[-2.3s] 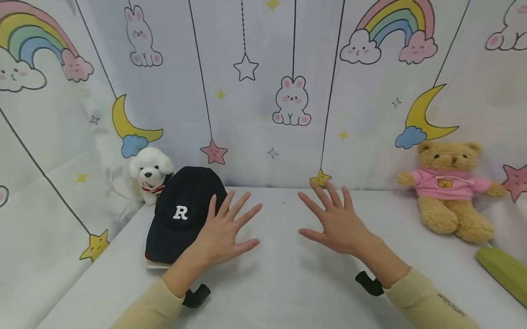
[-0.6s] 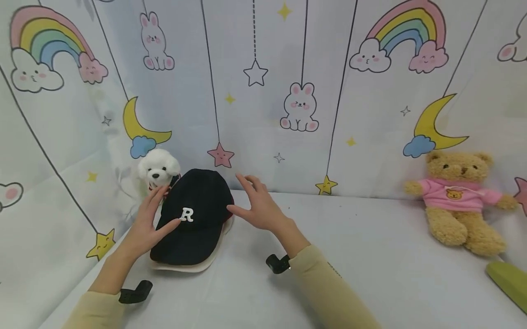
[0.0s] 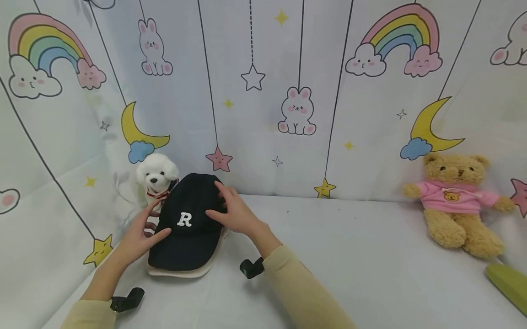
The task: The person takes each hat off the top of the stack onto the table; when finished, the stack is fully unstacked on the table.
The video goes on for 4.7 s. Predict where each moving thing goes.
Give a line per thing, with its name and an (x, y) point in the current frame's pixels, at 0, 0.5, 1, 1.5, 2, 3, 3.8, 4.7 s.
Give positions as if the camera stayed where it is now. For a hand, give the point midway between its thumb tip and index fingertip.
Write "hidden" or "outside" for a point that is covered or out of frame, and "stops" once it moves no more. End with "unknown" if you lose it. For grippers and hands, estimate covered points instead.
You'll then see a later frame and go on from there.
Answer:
black cap with white R: (189, 220) (190, 220) (190, 221) (192, 210) (213, 196) (255, 196) (268, 216) (266, 225)
left hand: (165, 215) (164, 223) (164, 221) (165, 211) (186, 196) (228, 198) (243, 217) (240, 229)
right hand: (212, 196) (210, 202) (211, 201) (215, 188) (236, 172) (278, 175) (289, 195) (288, 203)

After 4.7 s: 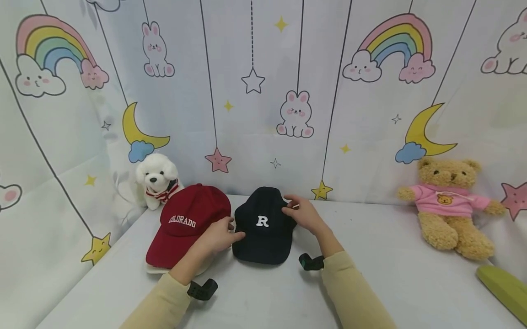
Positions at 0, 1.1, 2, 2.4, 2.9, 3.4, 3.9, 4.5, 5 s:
black cap with white R: (263, 225) (263, 223) (258, 216) stops
red Colorado cap: (187, 225) (187, 225) (187, 225) (187, 225) (187, 225) (188, 224) (188, 225) (191, 206) (225, 189)
left hand: (239, 228) (212, 224) (173, 226) (170, 227) (163, 229) (158, 233) (158, 238) (165, 219) (198, 202)
right hand: (285, 203) (260, 219) (255, 216) (252, 208) (230, 202) (213, 205) (210, 210) (215, 187) (247, 171)

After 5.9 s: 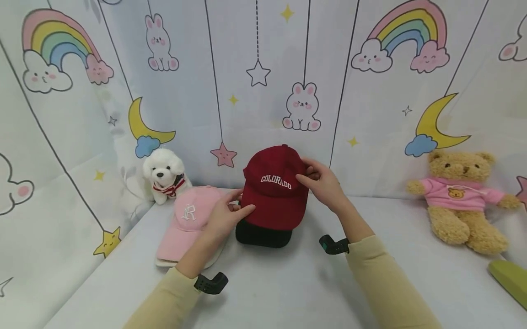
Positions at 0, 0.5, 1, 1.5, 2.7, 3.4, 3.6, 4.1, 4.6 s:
red Colorado cap: (276, 186) (298, 192) (317, 199) (326, 208) (328, 226) (328, 226) (328, 226) (325, 221) (325, 220)
left hand: (251, 198) (274, 203) (293, 211) (303, 219) (310, 247) (291, 234) (281, 234) (271, 234) (273, 243)
right hand: (300, 169) (323, 174) (342, 182) (350, 192) (348, 209) (334, 218) (331, 219) (329, 215) (331, 214)

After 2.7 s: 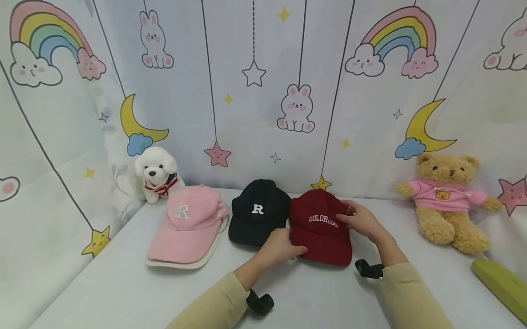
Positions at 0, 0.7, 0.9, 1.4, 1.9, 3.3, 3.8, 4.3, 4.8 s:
left hand: (303, 246) (285, 234) (275, 233) (264, 234) (267, 243) (224, 227) (182, 219) (160, 219) (155, 229)
right hand: (340, 210) (327, 218) (324, 219) (322, 215) (323, 214) (283, 198) (250, 193) (228, 197) (216, 198)

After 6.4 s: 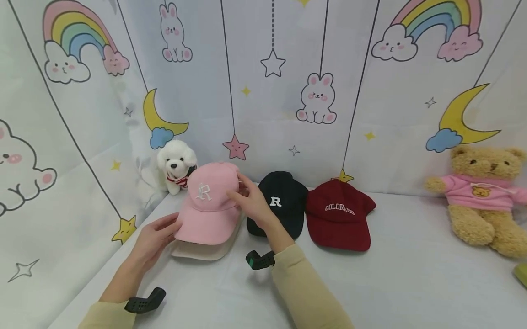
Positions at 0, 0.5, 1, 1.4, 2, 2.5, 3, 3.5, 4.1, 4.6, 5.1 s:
pink cap with white R: (210, 203) (213, 199) (223, 189) (238, 186) (267, 181) (293, 181) (318, 183) (350, 184) (384, 188) (403, 195) (411, 208)
left hand: (180, 218) (183, 213) (191, 207) (209, 203) (236, 197) (261, 195) (288, 196) (318, 198) (353, 203) (375, 212) (389, 224)
right hand: (231, 182) (238, 176) (249, 165) (265, 162) (295, 157) (322, 158) (349, 159) (384, 160) (420, 165) (438, 171) (445, 185)

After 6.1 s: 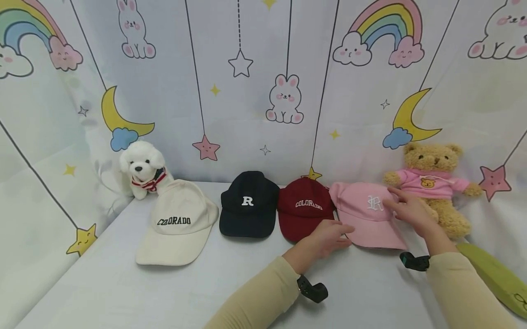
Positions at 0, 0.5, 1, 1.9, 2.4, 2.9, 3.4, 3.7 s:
left hand: (352, 228) (336, 218) (311, 214) (268, 206) (223, 205) (177, 213) (161, 214) (147, 214)
right hand: (389, 194) (378, 194) (368, 200) (349, 180) (303, 170) (263, 171) (237, 175) (222, 178)

